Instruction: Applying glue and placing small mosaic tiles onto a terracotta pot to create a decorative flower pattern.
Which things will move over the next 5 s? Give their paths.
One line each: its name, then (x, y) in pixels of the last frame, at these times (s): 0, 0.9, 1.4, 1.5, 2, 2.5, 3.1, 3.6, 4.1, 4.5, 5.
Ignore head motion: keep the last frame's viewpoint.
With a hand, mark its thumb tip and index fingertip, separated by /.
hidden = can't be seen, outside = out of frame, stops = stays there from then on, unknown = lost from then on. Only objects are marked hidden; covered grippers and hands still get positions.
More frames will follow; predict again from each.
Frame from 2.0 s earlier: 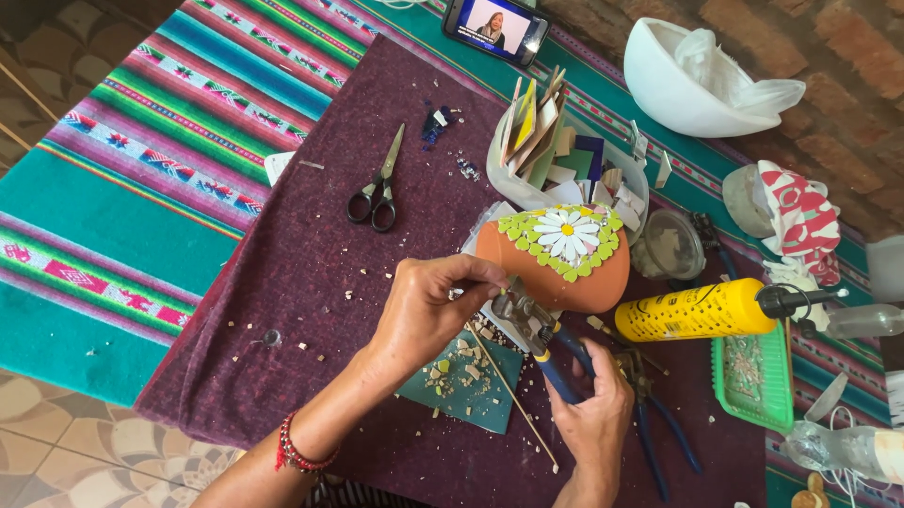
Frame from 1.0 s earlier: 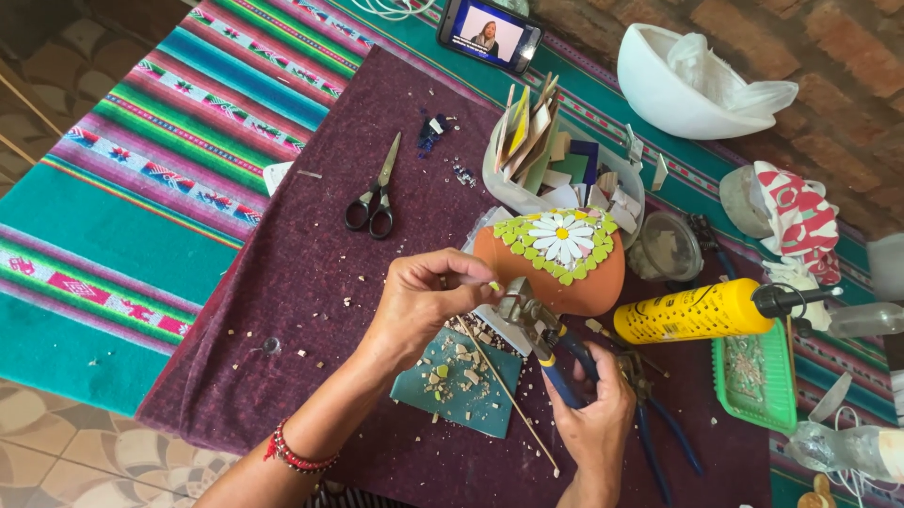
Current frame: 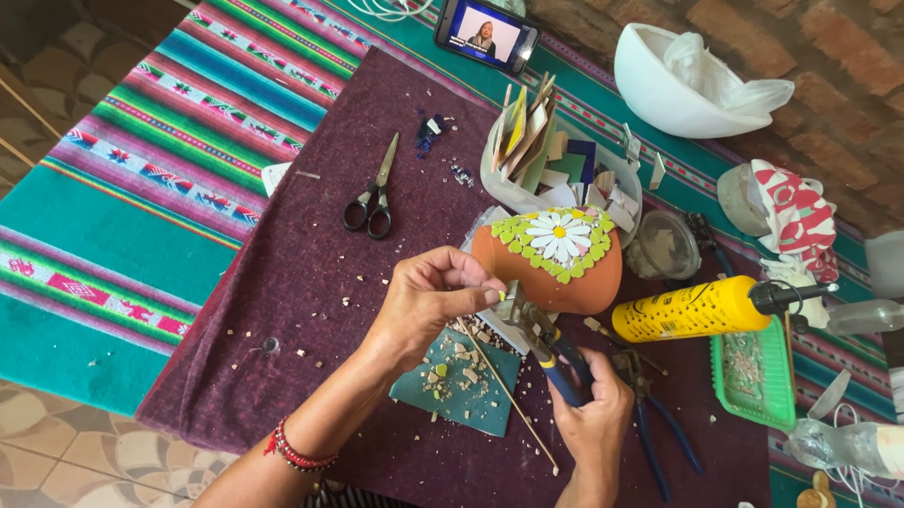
left hand: (497, 301)/(483, 283) (492, 289)/(492, 282) (495, 290)/(495, 285) (494, 289)/(493, 285) (496, 293)/(491, 286) (499, 292)/(500, 291) (495, 294)/(474, 288) (494, 294)/(479, 288) (498, 294)/(472, 278) (494, 296)/(465, 267) (492, 297)/(468, 275)
right hand: (555, 369)/(564, 360) (550, 371)/(575, 349) (547, 375)/(577, 343) (549, 375)/(577, 344) (552, 372)/(568, 358) (550, 372)/(572, 354) (544, 378)/(569, 344) (542, 379)/(563, 352) (543, 374)/(561, 360) (542, 377)/(564, 350) (539, 377)/(565, 346)

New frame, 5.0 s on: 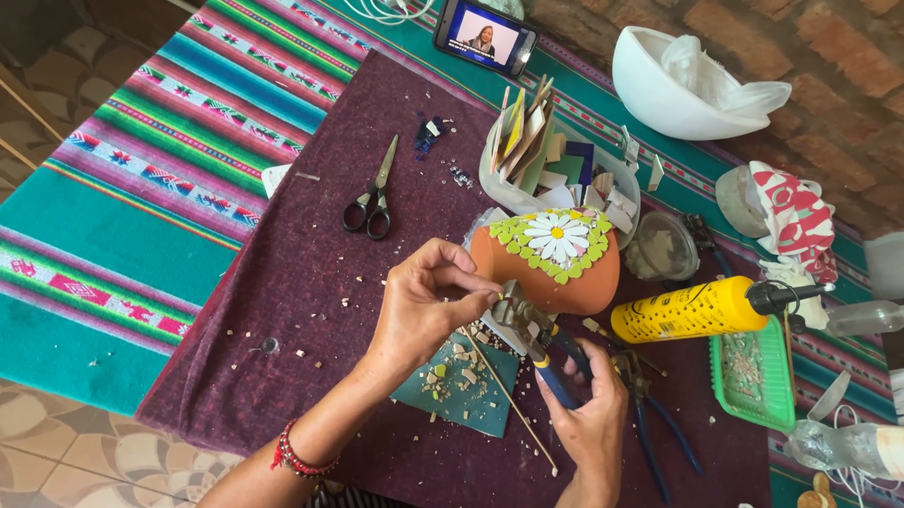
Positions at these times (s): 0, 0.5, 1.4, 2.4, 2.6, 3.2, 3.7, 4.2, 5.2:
blue-handled tile nippers with yellow collars: (538, 336) (539, 338) (485, 358) (443, 396) stops
small lime-green mosaic tile: (499, 295) (497, 297) (509, 295) (531, 365) (549, 353) (559, 241) (547, 223) (542, 230) (574, 239)
left hand: (494, 296)/(470, 274) (491, 298)/(477, 277) (499, 301)/(479, 265) (524, 365)/(512, 345) (543, 360)/(514, 333) (538, 340)/(550, 275) (531, 374)/(541, 283) stops
right hand: (541, 376)/(567, 345) (543, 376)/(565, 349) (486, 406)/(526, 348) (535, 377)/(532, 365) (552, 369)/(551, 358) (562, 245)/(560, 234) (551, 226)/(546, 218) (550, 230)/(544, 222) (579, 240)/(578, 231)

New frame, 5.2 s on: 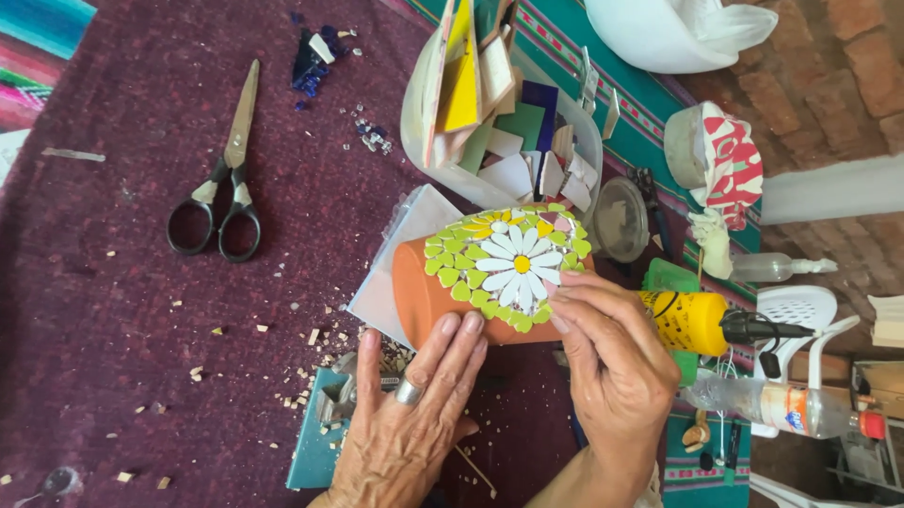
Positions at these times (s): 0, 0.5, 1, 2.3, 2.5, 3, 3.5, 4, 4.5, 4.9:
small lime-green mosaic tile: (547, 308) (538, 318) (519, 316) (511, 312) (517, 317) (534, 312) (529, 316) (529, 316) (522, 314) (516, 311)
left hand: (468, 429)/(488, 336) (464, 427)/(488, 336) (466, 418)/(489, 335) (465, 408)/(486, 334) (469, 414)/(487, 336) (465, 425)/(488, 335) stops
right hand: (554, 312)/(553, 295) (540, 322)/(541, 310) (523, 314)/(523, 304) (513, 310)/(519, 307) (519, 315)/(523, 307) (535, 316)/(539, 304) (534, 317)/(531, 305) (533, 317)/(535, 306) (524, 316)/(526, 304) (519, 313)/(520, 303)

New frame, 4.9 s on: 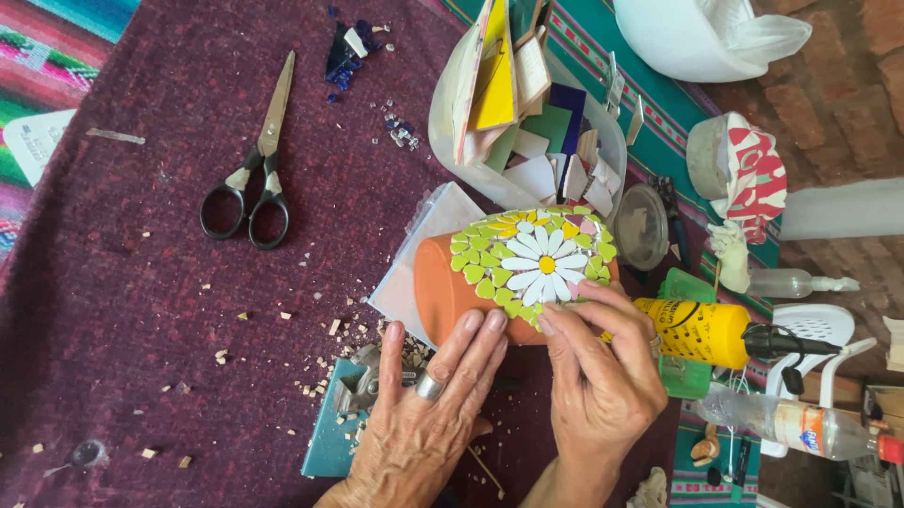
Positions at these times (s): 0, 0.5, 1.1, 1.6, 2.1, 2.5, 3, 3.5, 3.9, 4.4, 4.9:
blue-handled tile nippers with yellow collars: (371, 387) (371, 387) (371, 387) (371, 387) (371, 387) (371, 387) (371, 387) (371, 387) (371, 387) (371, 387) (438, 420)
small lime-green mosaic tile: (542, 313) (540, 314) (542, 312) (544, 321) (539, 318) (543, 316) (541, 315) (496, 356) (464, 384) (428, 416) (421, 421)
left hand: (481, 429)/(508, 335) (482, 427)/(509, 336) (486, 408)/(508, 336) (487, 418)/(509, 335) (487, 405)/(509, 334) (474, 395)/(508, 333) (482, 385)/(495, 357) (516, 466)/(522, 444) (440, 439)/(452, 438) (423, 416)/(428, 412) (412, 423)/(418, 427)
right hand: (545, 315)/(547, 305) (544, 312)/(546, 304) (543, 312)/(549, 307) (543, 323)/(547, 315) (541, 317)/(539, 313) (540, 314)/(557, 299) (546, 319)/(541, 310) (525, 469)/(522, 449) (457, 485)/(490, 431) outside/(475, 398) (465, 459)/(485, 396)

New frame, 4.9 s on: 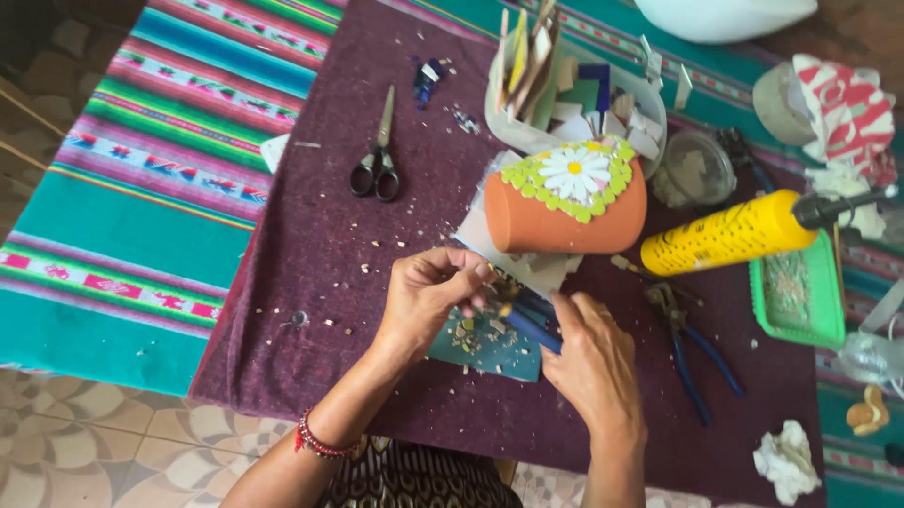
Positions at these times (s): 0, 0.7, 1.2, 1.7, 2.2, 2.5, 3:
blue-handled tile nippers with yellow collars: (516, 308) (536, 304) (537, 304) (539, 306) (533, 300) (504, 305) (513, 340)
left hand: (483, 267)/(488, 273) (474, 265)/(477, 267) (480, 271)/(480, 271) (479, 271)/(478, 274) (477, 264)/(478, 265) (487, 268)/(487, 273) (548, 262)/(547, 269)
right hand: (546, 350)/(553, 290) (564, 344)/(576, 301) (568, 344)/(574, 302) (562, 342)/(571, 306) (532, 346)/(564, 305) (497, 360)/(550, 281) (556, 269)/(562, 248)

